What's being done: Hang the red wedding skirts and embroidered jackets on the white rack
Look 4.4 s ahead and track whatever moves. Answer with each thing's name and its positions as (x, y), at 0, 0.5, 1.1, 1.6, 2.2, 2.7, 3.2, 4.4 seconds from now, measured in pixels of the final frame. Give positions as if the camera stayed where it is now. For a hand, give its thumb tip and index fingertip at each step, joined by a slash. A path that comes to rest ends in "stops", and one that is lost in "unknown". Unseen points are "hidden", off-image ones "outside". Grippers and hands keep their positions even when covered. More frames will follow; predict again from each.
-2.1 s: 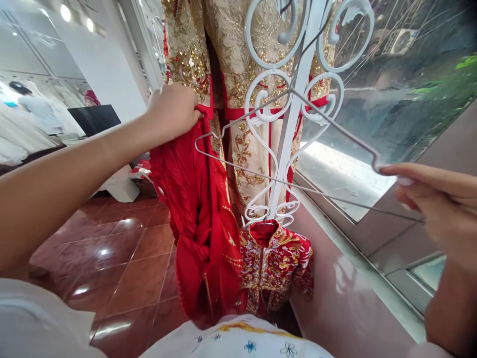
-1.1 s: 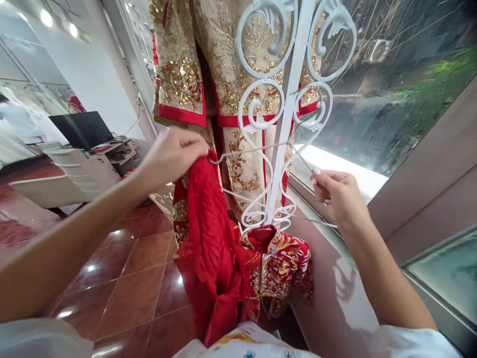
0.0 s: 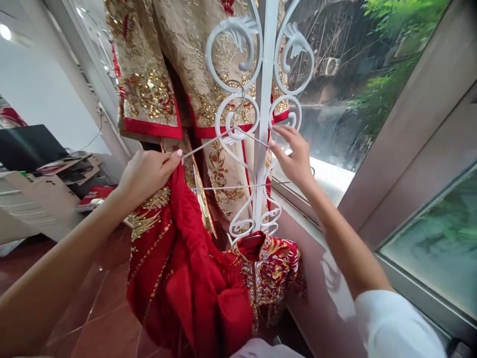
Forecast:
red pleated skirt with gold embroidery: (186, 273) (198, 266) (194, 268) (238, 254) (256, 237) (242, 243) (247, 239) (213, 257)
left hand: (180, 156)/(165, 176) (181, 164)/(167, 178) (187, 166)/(170, 183) (184, 169)/(171, 184) (197, 176)/(187, 186) (252, 184)/(244, 171) (266, 190)/(278, 180) unknown
right hand: (275, 139)/(269, 137) (349, 179)/(317, 154) (237, 281)/(232, 265) (321, 203)/(320, 201) (327, 114)/(324, 113) (294, 155)/(288, 156) (330, 111)/(323, 118) (247, 147)/(234, 135)

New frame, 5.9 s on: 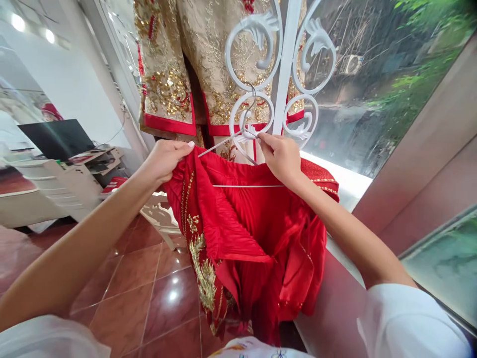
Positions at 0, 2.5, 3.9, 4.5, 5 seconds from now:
red pleated skirt with gold embroidery: hidden (237, 233) (251, 244) (254, 231) (245, 239)
right hand: (263, 142)/(258, 138) (294, 123)/(303, 142) (333, 184)/(341, 187) (344, 89)/(335, 106) (311, 161)/(316, 170)

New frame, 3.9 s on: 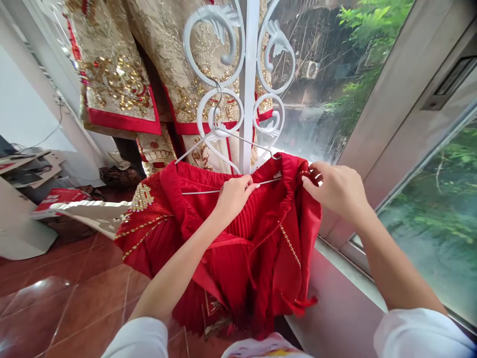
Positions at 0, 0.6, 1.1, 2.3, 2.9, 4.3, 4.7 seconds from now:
red pleated skirt with gold embroidery: (231, 244) (233, 230) (224, 239) (215, 241) (216, 233) (228, 225) (231, 225)
thin wire hanger: (225, 161) (219, 162) (215, 159) stops
left hand: (258, 184)/(253, 189) (257, 184)/(255, 187) (234, 177)/(239, 173) unknown
right hand: (301, 176)/(308, 178) (304, 89)/(298, 104) (280, 156)/(286, 165) (266, 161)/(262, 153) (226, 195)/(242, 212) (233, 243)/(235, 245) (229, 239)/(230, 242)

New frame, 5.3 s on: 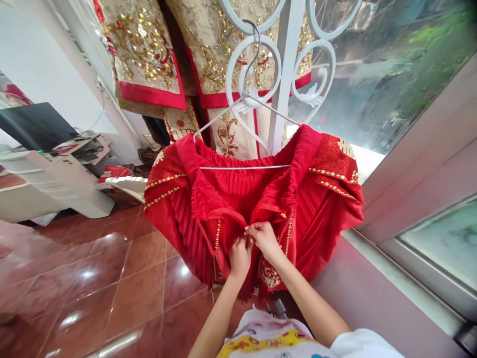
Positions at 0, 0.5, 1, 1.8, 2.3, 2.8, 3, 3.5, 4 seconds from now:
left hand: (247, 239)/(251, 236) (245, 234)/(247, 235) (253, 232)/(255, 233) (245, 213)/(249, 222) (251, 224)/(253, 232) (233, 216)/(236, 214) (246, 232)/(251, 232) (228, 237)/(229, 224) (235, 214)/(227, 211)
right hand: (245, 227)/(247, 237) (247, 224)/(244, 235) (247, 208)/(242, 218) (244, 207)/(239, 214) (245, 212)/(237, 222) (257, 216)/(256, 223) (256, 222)/(252, 225) (245, 231)/(251, 234) (240, 234)/(244, 237)

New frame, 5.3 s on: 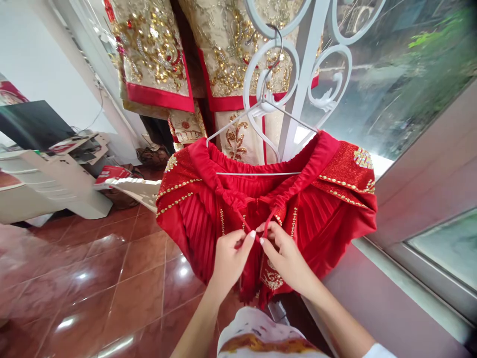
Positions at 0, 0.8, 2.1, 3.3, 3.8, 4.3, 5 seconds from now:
red pleated skirt with gold embroidery: (262, 214) (257, 221) (260, 232) (263, 229) stops
left hand: (255, 233)/(249, 252) (249, 199)/(235, 187) (212, 173)/(219, 169) (251, 176)/(253, 177) (252, 170)/(240, 165) (249, 172)/(242, 166) (245, 175)/(240, 173)
right hand: (260, 237)/(255, 232) (307, 189)/(298, 186) (298, 189)/(298, 194) (279, 171)/(272, 173) (282, 170)/(286, 170) (313, 177)/(303, 180) (287, 177)/(291, 186)

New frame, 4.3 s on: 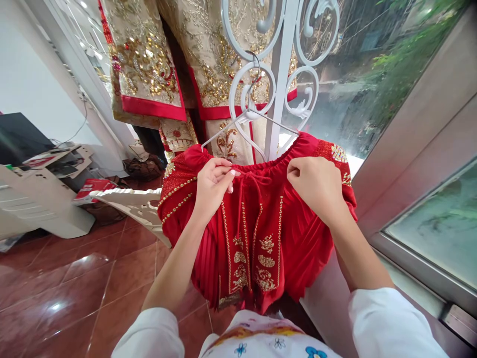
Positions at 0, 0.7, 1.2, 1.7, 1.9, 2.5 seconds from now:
left hand: (239, 171)/(232, 167) (235, 174)/(231, 172) (234, 178)/(227, 176) (241, 211)/(244, 209) (250, 220)/(256, 215) (246, 195)/(247, 192)
right hand: (295, 174)/(286, 176) (272, 174)/(276, 182) (279, 173)/(292, 179) (256, 201)/(251, 204) (251, 189)/(251, 195) (253, 190)/(249, 187)

